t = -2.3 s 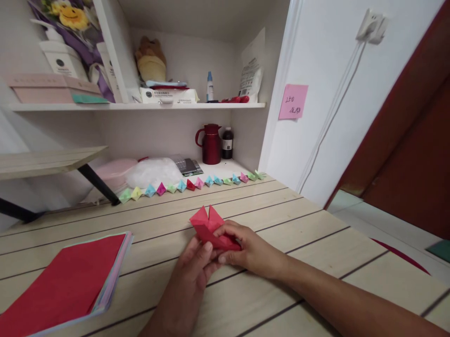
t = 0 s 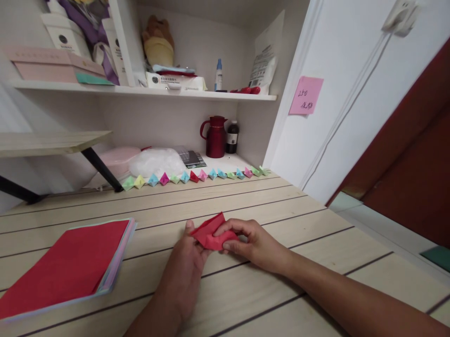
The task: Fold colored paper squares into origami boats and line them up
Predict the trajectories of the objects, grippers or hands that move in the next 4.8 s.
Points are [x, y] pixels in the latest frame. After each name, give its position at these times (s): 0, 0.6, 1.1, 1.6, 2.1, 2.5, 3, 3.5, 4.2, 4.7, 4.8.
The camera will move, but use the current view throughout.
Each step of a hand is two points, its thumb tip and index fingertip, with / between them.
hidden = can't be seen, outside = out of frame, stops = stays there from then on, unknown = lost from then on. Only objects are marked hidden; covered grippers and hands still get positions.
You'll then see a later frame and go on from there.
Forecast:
red folded origami paper: [212, 233] [219, 232] [218, 234] [227, 234] [219, 227] [223, 234] [233, 241] [234, 245] [227, 249] [232, 266] [232, 266]
left hand: [203, 222]/[212, 218] [219, 233]/[218, 228] [215, 228]/[215, 225] [215, 229]/[216, 233] [209, 229]/[211, 228] [211, 230]/[219, 218] [222, 233]/[228, 240] [219, 244]/[215, 232] [217, 246]/[223, 235] [211, 268]/[230, 258] [214, 268]/[232, 258]
right hand: [223, 247]/[217, 239] [226, 241]/[223, 229] [226, 235]/[220, 208] [225, 228]/[234, 232] [245, 206]/[231, 212] [242, 228]/[228, 214] [231, 243]/[226, 217] [233, 244]/[234, 237] [227, 242]/[228, 236] [247, 273]/[231, 256] [245, 267]/[231, 252]

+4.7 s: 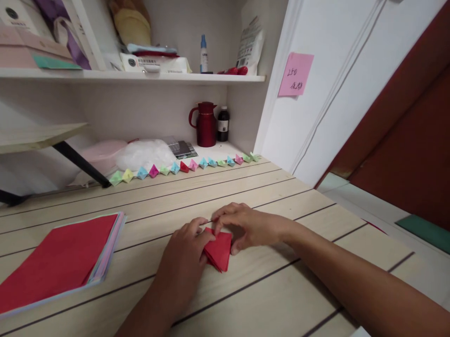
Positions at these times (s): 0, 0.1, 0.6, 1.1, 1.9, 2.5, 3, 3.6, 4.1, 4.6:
red folded origami paper: [219, 249] [219, 249] [215, 252] [218, 255] [215, 252] [212, 252] [210, 248] [215, 242] [211, 242] [205, 249]
left hand: [200, 252]/[218, 242] [202, 252]/[220, 242] [198, 252]/[199, 256] [210, 261]/[212, 256] [213, 248]/[205, 251] [205, 234]/[203, 248] [193, 229]/[200, 230] [204, 247]/[203, 253] [199, 247]/[196, 254] [199, 241]/[201, 231]
right hand: [233, 254]/[217, 240] [231, 248]/[217, 236] [224, 246]/[213, 240] [225, 250]/[215, 248] [222, 238]/[223, 243] [214, 240]/[217, 238] [213, 234]/[207, 238] [211, 228]/[207, 222] [215, 230]/[213, 219] [209, 239]/[211, 237]

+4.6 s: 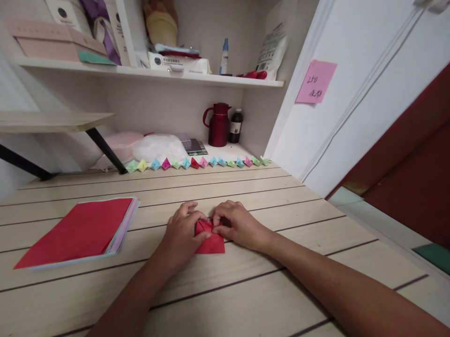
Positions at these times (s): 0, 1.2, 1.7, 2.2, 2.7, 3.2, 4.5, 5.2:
red folded origami paper: [210, 239] [207, 230] [207, 229] [207, 221] [205, 223] [205, 225] [204, 243] [195, 204]
left hand: [205, 231]/[207, 223] [196, 225]/[206, 227] [197, 234]/[204, 230] [199, 223]/[196, 232] [199, 229]/[198, 227] [201, 233]/[205, 221] [207, 237]/[207, 223] [191, 199]/[189, 204]
right hand: [215, 230]/[217, 229] [212, 226]/[211, 230] [217, 232]/[210, 230] [212, 218]/[216, 220] [212, 222]/[215, 214] [212, 218]/[214, 214] [208, 233]/[209, 231] [211, 216]/[213, 205]

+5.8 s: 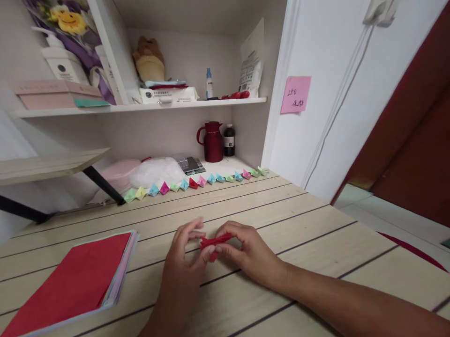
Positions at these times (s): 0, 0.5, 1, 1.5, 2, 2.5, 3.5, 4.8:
red folded origami paper: [214, 243] [217, 250] [209, 238] [216, 243] [225, 261] [220, 256] [220, 251] [207, 244]
left hand: [211, 243]/[207, 227] [214, 252]/[209, 227] [207, 241]/[210, 243] [212, 241]/[222, 243] [223, 253]/[223, 258] [225, 258]/[220, 259] [217, 253]/[218, 253] [209, 243]/[210, 242]
right hand: [215, 248]/[216, 249] [221, 250]/[218, 253] [225, 237]/[218, 229] [225, 243]/[219, 234] [216, 262]/[222, 248] [221, 248]/[224, 243] [222, 251]/[225, 249] [217, 253]/[218, 254]

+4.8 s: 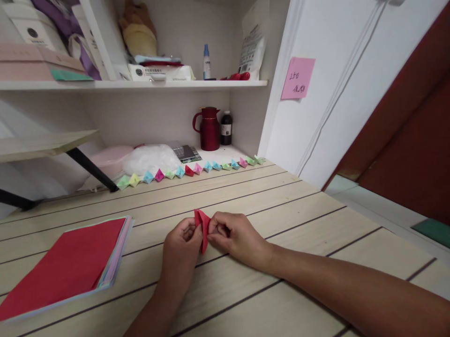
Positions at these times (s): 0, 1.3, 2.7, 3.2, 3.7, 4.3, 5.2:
red folded origami paper: [203, 227] [214, 224] [210, 229] [211, 232] [217, 234] [216, 236] [216, 239]
left hand: [205, 226]/[206, 226] [210, 232]/[211, 229] [204, 229]/[204, 238] [202, 235]/[204, 237] [207, 237]/[208, 245] [207, 241]/[209, 230] [197, 247]/[198, 221]
right hand: [213, 235]/[214, 237] [219, 231]/[223, 229] [214, 230]/[217, 227] [221, 229]/[216, 226] [222, 231]/[216, 228] [224, 233]/[218, 232] [228, 236]/[220, 238]

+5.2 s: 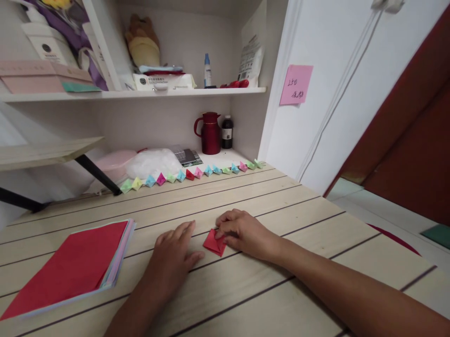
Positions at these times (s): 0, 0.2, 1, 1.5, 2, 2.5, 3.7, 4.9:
left hand: [197, 250]/[198, 224] [197, 242]/[209, 231] [212, 248]/[218, 240] [208, 238]/[211, 245] [206, 243]/[209, 242] [206, 238]/[207, 244] [205, 238]/[207, 220] [208, 282]/[212, 251]
right hand: [227, 240]/[218, 241] [230, 243]/[217, 242] [227, 240]/[225, 240] [222, 236]/[222, 236] [222, 241]/[221, 239] [216, 238]/[221, 238] [216, 236]/[206, 231] [221, 239]/[221, 231]

